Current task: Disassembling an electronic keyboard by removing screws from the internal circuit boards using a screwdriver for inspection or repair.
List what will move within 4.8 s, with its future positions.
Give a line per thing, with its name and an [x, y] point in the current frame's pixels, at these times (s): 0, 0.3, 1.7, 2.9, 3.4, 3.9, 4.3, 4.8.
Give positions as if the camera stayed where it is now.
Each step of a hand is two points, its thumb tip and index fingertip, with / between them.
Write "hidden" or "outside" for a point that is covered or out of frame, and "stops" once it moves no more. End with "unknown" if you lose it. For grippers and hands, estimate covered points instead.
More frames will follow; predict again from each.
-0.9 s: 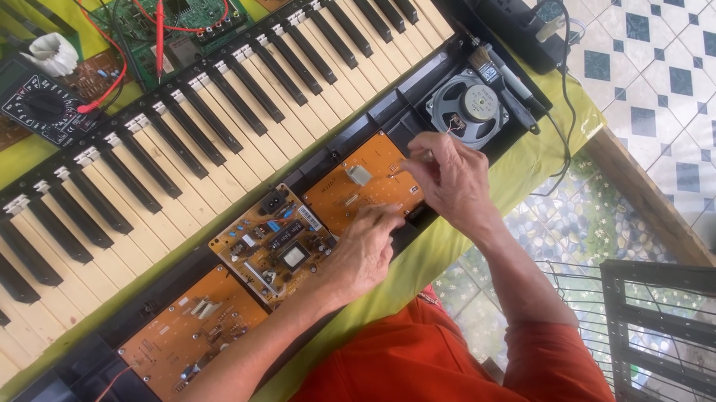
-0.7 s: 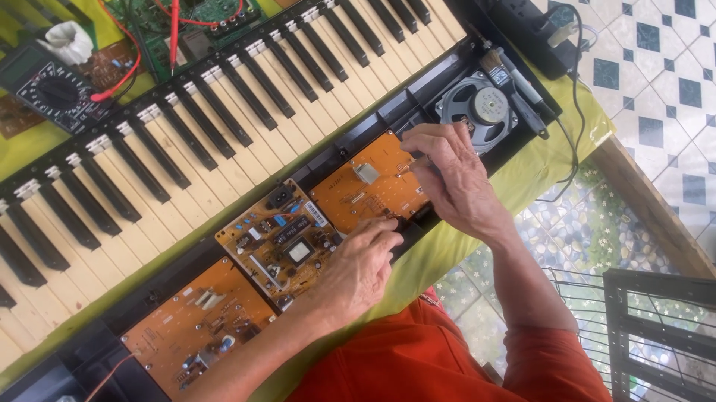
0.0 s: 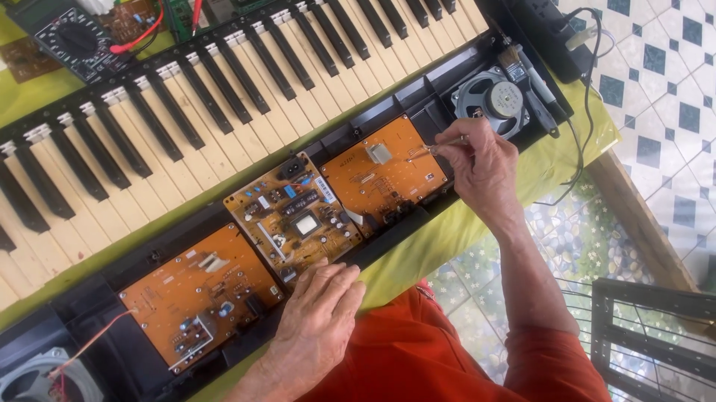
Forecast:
small metal screwdriver: [441, 146] [445, 147] [440, 154] [330, 151] [286, 178] [284, 170] [277, 174] [285, 155]
left hand: [348, 302]/[360, 285] [354, 308]/[361, 297] [265, 234]/[272, 208] [267, 182]/[267, 182] [259, 189]/[261, 186] [260, 192]/[261, 196] stops
right hand: [443, 141]/[448, 136] [438, 137]/[451, 142] [411, 151]/[434, 145] [307, 164]/[314, 150] [282, 195]/[285, 175] [293, 162]/[274, 164] [276, 175]/[279, 177] [274, 161]/[284, 166]

